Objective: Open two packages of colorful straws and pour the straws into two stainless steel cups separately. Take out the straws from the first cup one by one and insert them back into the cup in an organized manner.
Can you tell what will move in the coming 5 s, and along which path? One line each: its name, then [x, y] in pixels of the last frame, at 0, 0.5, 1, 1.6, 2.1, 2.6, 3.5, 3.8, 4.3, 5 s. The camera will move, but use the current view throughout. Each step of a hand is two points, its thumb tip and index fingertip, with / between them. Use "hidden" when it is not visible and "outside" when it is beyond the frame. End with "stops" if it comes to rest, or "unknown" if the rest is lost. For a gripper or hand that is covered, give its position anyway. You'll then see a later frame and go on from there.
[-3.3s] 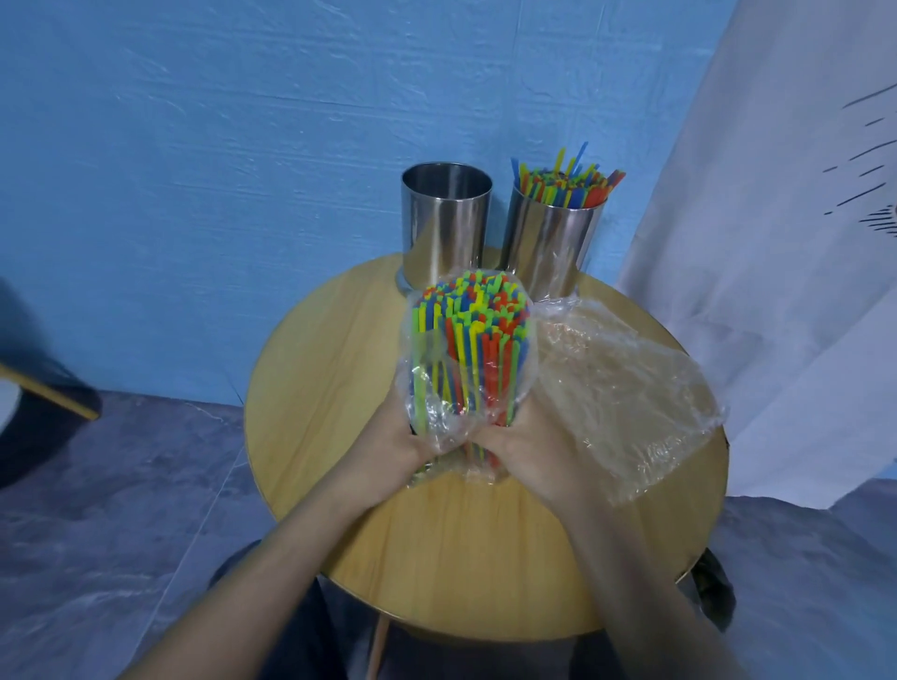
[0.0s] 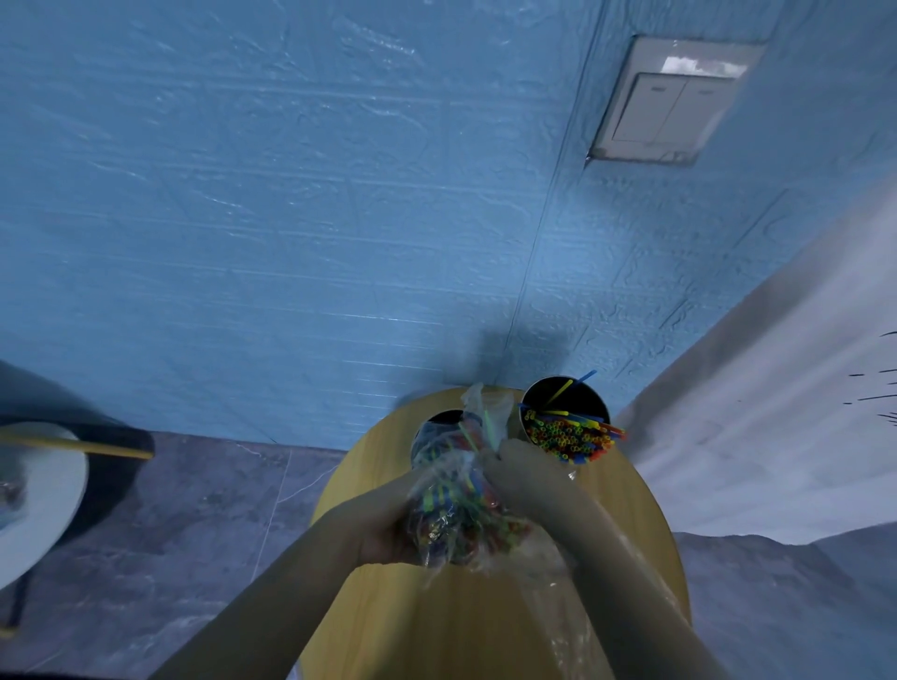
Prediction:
clear plastic bag: hidden hidden [467, 517] [466, 586] outside outside [624, 618] [607, 617] outside outside
stainless steel cup: [443, 432] [443, 432] [443, 432] [443, 432] [443, 432] [443, 432] [443, 432] [443, 432] [443, 432] [458, 460]

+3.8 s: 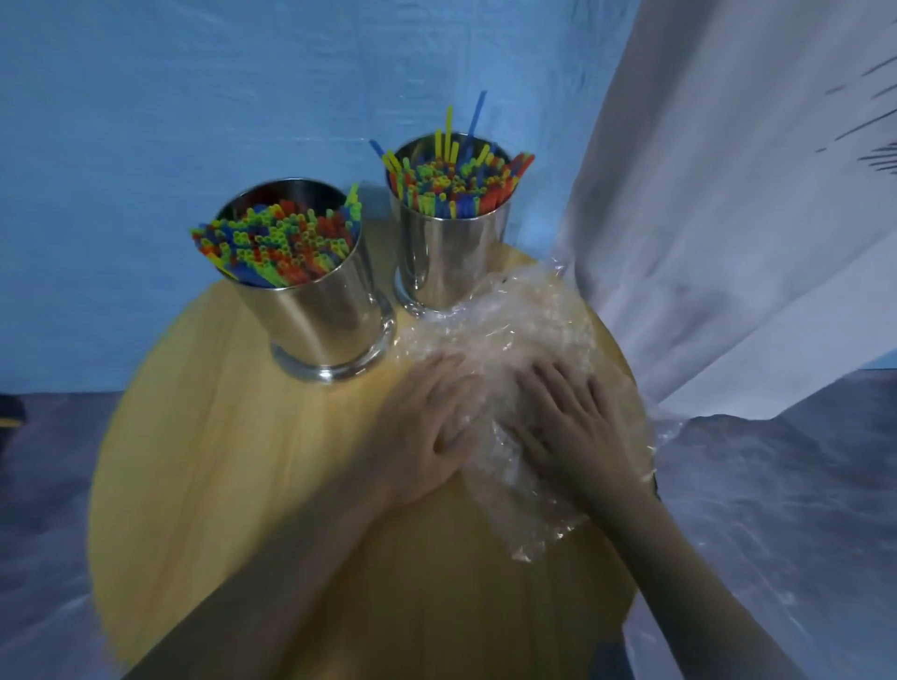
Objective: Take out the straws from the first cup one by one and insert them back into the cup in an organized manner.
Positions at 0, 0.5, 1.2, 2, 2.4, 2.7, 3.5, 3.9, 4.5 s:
clear plastic bag: [507, 386] [501, 531] [492, 551] stops
bunch of colorful straws: [280, 244] [280, 244] [284, 236] [257, 298] [262, 530] outside [287, 641] [292, 642] [295, 669]
stainless steel cup: [308, 294] [308, 294] [327, 282] [305, 339] [320, 513] [323, 650] [330, 674] stops
left hand: [474, 425]/[476, 372] [435, 450]/[429, 399] [291, 391]/[271, 353] [266, 402]/[219, 341] [240, 631]/[199, 451] outside/[239, 572] [267, 638]/[253, 516] [288, 588]/[270, 528] [291, 608]/[285, 577]
right hand: [510, 419]/[523, 369] [483, 470]/[490, 435] [355, 390]/[371, 348] [292, 401]/[336, 325] [280, 634]/[341, 450] outside/[344, 572] [300, 632]/[335, 521] [329, 606]/[323, 551] [315, 616]/[322, 569]

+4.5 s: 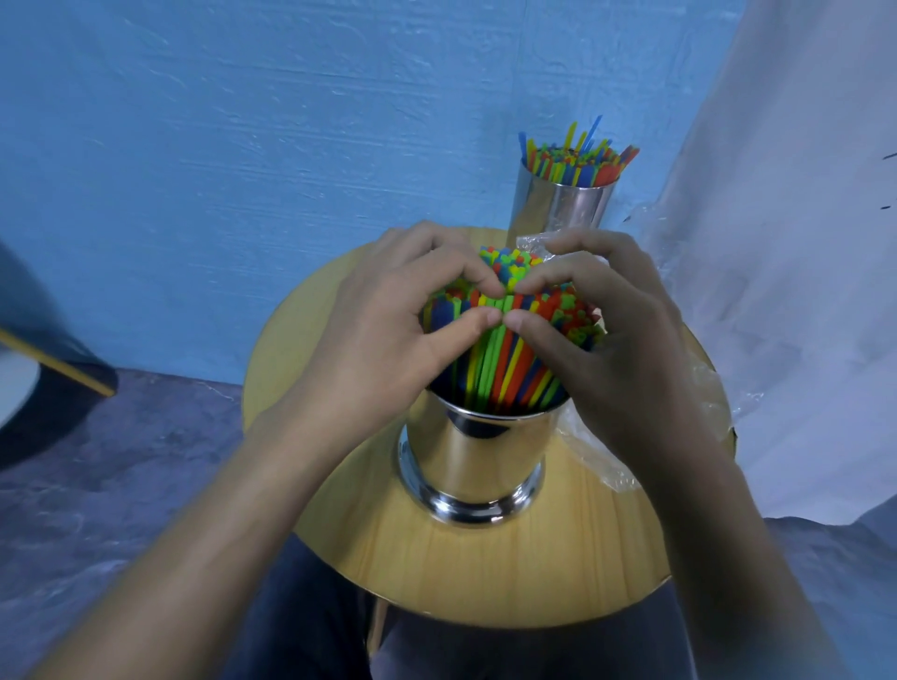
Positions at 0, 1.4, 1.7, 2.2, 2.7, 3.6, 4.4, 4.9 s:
green straw: [492, 351] [423, 224] [491, 242] [629, 248] [553, 304] hidden hidden hidden
yellow straw: hidden hidden hidden hidden hidden [482, 309] [426, 232] [563, 240]
left hand: [498, 307]/[492, 295] [286, 160]/[274, 151] [347, 229]/[341, 228] [460, 299]/[462, 278] [489, 305]/[485, 282] [486, 320]/[473, 310] [284, 161]/[291, 157] [429, 268]/[423, 245]
right hand: [515, 313]/[522, 286] [514, 298]/[515, 281] [579, 259]/[559, 257] [713, 224]/[692, 226] [573, 277]/[593, 247] [558, 304]/[538, 302] [562, 296]/[544, 289] unknown

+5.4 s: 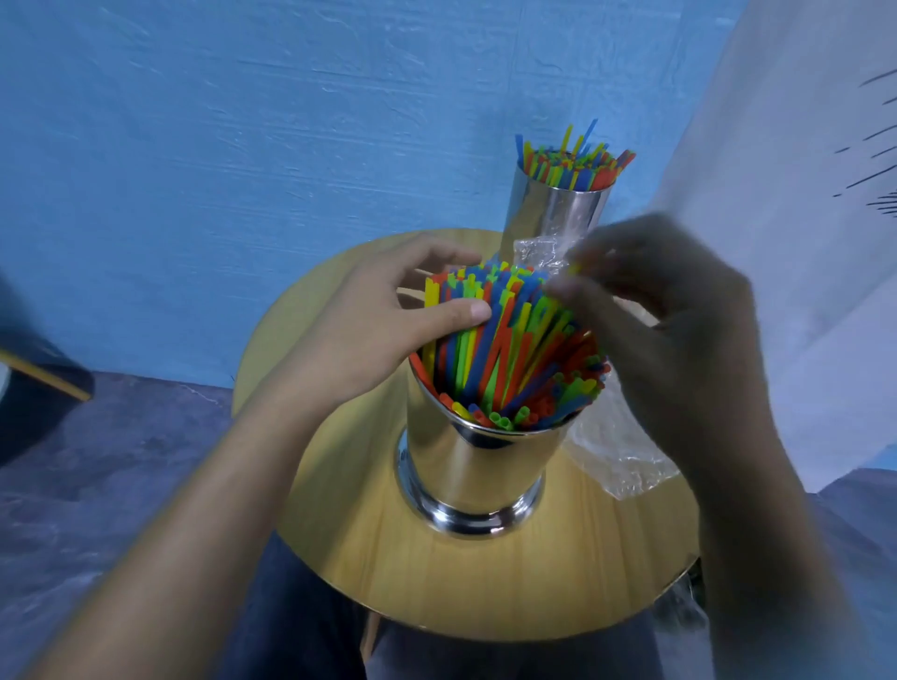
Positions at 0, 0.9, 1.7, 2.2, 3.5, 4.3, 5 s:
pair of yellow straws: hidden hidden [453, 253] [399, 199] [620, 264] [516, 367] hidden
left hand: [488, 304]/[483, 262] [486, 295]/[504, 275] [437, 162]/[430, 141] [272, 124]/[253, 123] [481, 324]/[483, 262] [483, 296]/[464, 284] [489, 270]/[488, 262]
right hand: [561, 274]/[572, 266] [558, 279]/[535, 289] [559, 286]/[533, 293] [540, 288]/[529, 237] [694, 209]/[659, 232] [542, 298]/[521, 300] [549, 286]/[530, 302]

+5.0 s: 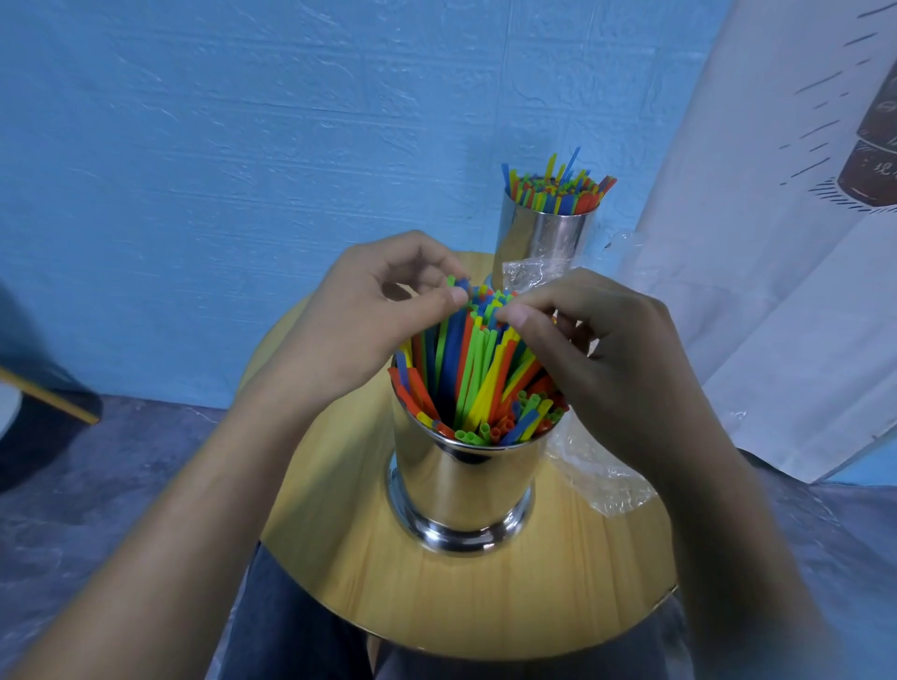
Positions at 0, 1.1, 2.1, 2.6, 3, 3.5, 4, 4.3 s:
pair of blue and green straws: [451, 329] [377, 222] [563, 236] [537, 291] [517, 334] [493, 384] hidden hidden
red straw: hidden hidden hidden hidden hidden [451, 338] [397, 212] [438, 222]
left hand: [465, 293]/[465, 285] [313, 152]/[312, 126] [417, 242]/[408, 247] [447, 324]/[462, 295] [453, 309]/[456, 304] [459, 293]/[462, 291] [342, 123]/[339, 95] [322, 155]/[312, 149]

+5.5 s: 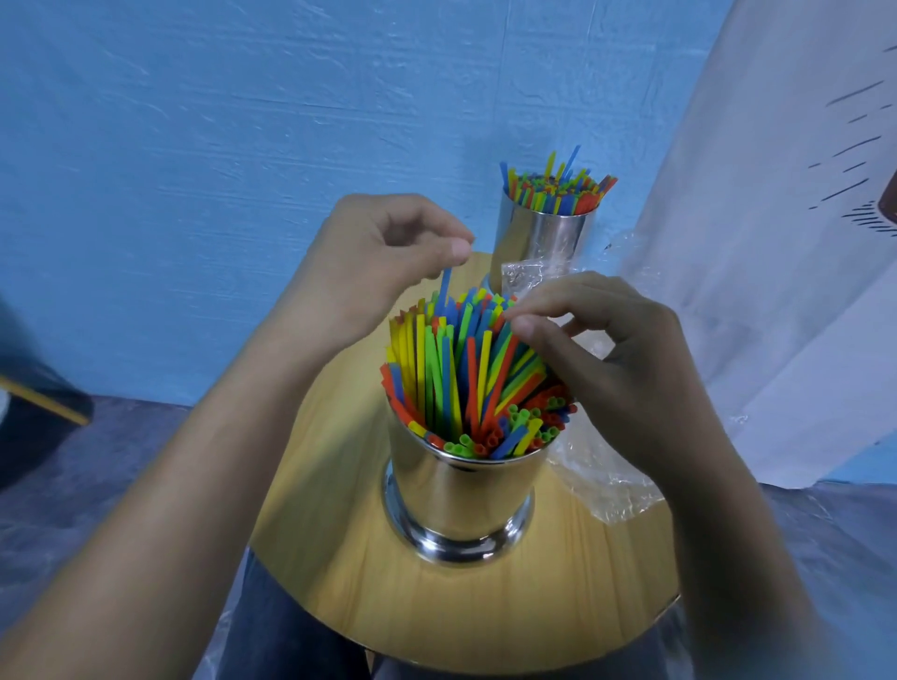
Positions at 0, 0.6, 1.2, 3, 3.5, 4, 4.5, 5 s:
blue straw: [444, 292] [423, 208] [579, 321] hidden hidden hidden hidden hidden
small bunch of blue and yellow straws: hidden hidden hidden hidden hidden hidden [438, 298] [466, 290]
left hand: [467, 249]/[467, 245] [282, 100]/[272, 123] [468, 279]/[477, 273] [348, 206]/[346, 245] unknown
right hand: [526, 316]/[510, 319] [539, 297]/[524, 273] [646, 256]/[631, 242] [578, 339]/[574, 292] unknown

